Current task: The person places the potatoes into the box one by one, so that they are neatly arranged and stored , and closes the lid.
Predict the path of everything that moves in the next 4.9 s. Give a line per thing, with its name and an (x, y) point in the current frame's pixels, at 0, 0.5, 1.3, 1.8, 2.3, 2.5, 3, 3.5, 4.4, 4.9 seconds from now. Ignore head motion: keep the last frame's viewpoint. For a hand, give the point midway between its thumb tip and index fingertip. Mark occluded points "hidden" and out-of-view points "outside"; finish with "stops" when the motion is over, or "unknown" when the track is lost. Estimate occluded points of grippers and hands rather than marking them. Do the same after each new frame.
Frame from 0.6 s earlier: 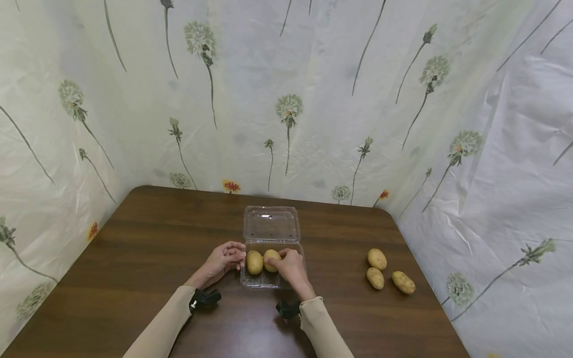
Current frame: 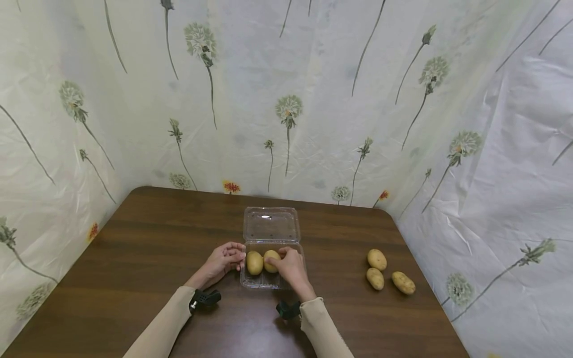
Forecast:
right hand: (285, 253) (285, 250) (288, 244) (300, 239) (316, 239) (324, 240) (347, 243) (368, 247) (388, 261) (386, 265)

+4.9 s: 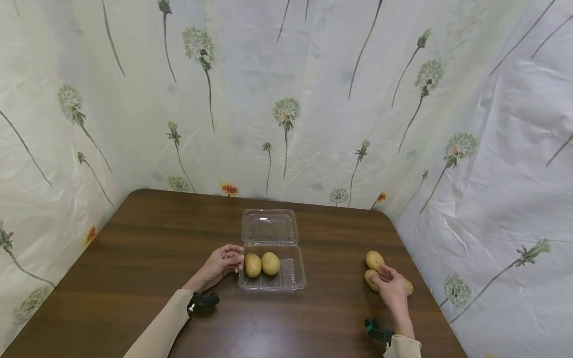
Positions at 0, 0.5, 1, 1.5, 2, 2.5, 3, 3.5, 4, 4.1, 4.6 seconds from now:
small oval yellow potato: (372, 280) (373, 280) (372, 281) (372, 281) (373, 279) (373, 277) (373, 277) (370, 270) (360, 261) (357, 259) (346, 251)
right hand: (384, 267) (381, 271) (382, 274) (381, 274) (382, 272) (382, 272) (382, 270) (379, 265) (369, 255) (366, 253) (356, 246)

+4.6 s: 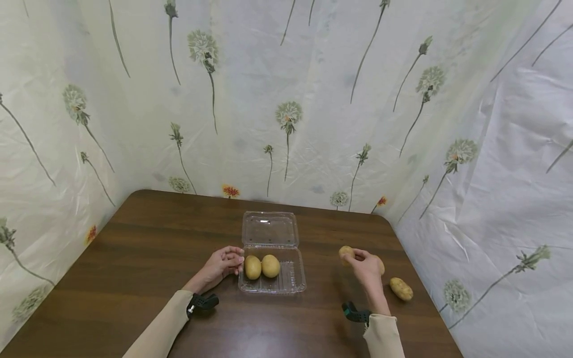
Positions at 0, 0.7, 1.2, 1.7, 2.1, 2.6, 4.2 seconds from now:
small oval yellow potato: (346, 255) (329, 248) (317, 245) (304, 246) (298, 248) (291, 251) (285, 257)
right hand: (356, 250) (339, 243) (327, 241) (314, 242) (308, 244) (301, 247) (295, 252)

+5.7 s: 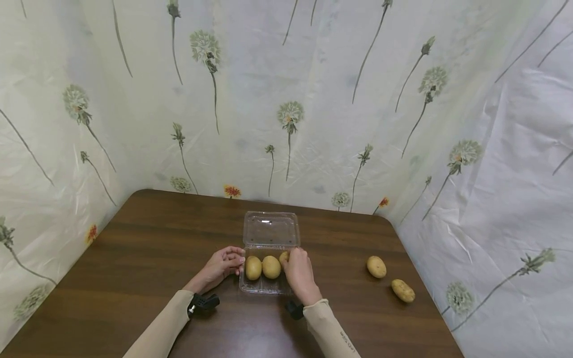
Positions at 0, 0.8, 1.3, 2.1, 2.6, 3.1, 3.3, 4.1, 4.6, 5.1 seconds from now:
right hand: (298, 259) (298, 259) (298, 262) (298, 261) (297, 254) (298, 253) (298, 253) (311, 247) (329, 248) (353, 252)

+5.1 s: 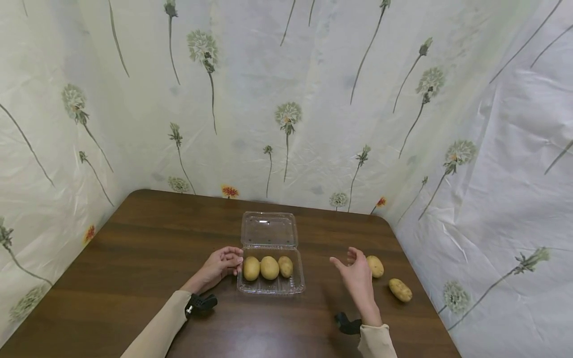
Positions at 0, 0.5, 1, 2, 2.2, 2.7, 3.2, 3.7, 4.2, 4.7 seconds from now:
right hand: (350, 249) (366, 254) (382, 256) (386, 255) (385, 254) (385, 255) (386, 258) (381, 260) stops

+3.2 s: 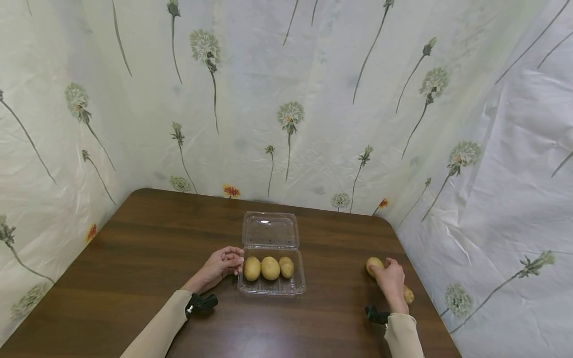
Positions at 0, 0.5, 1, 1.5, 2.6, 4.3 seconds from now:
plump yellow potato: (375, 267) (374, 267) (373, 267) (375, 266) (371, 260) (327, 253)
right hand: (388, 260) (383, 261) (382, 263) (383, 261) (378, 255) (335, 248)

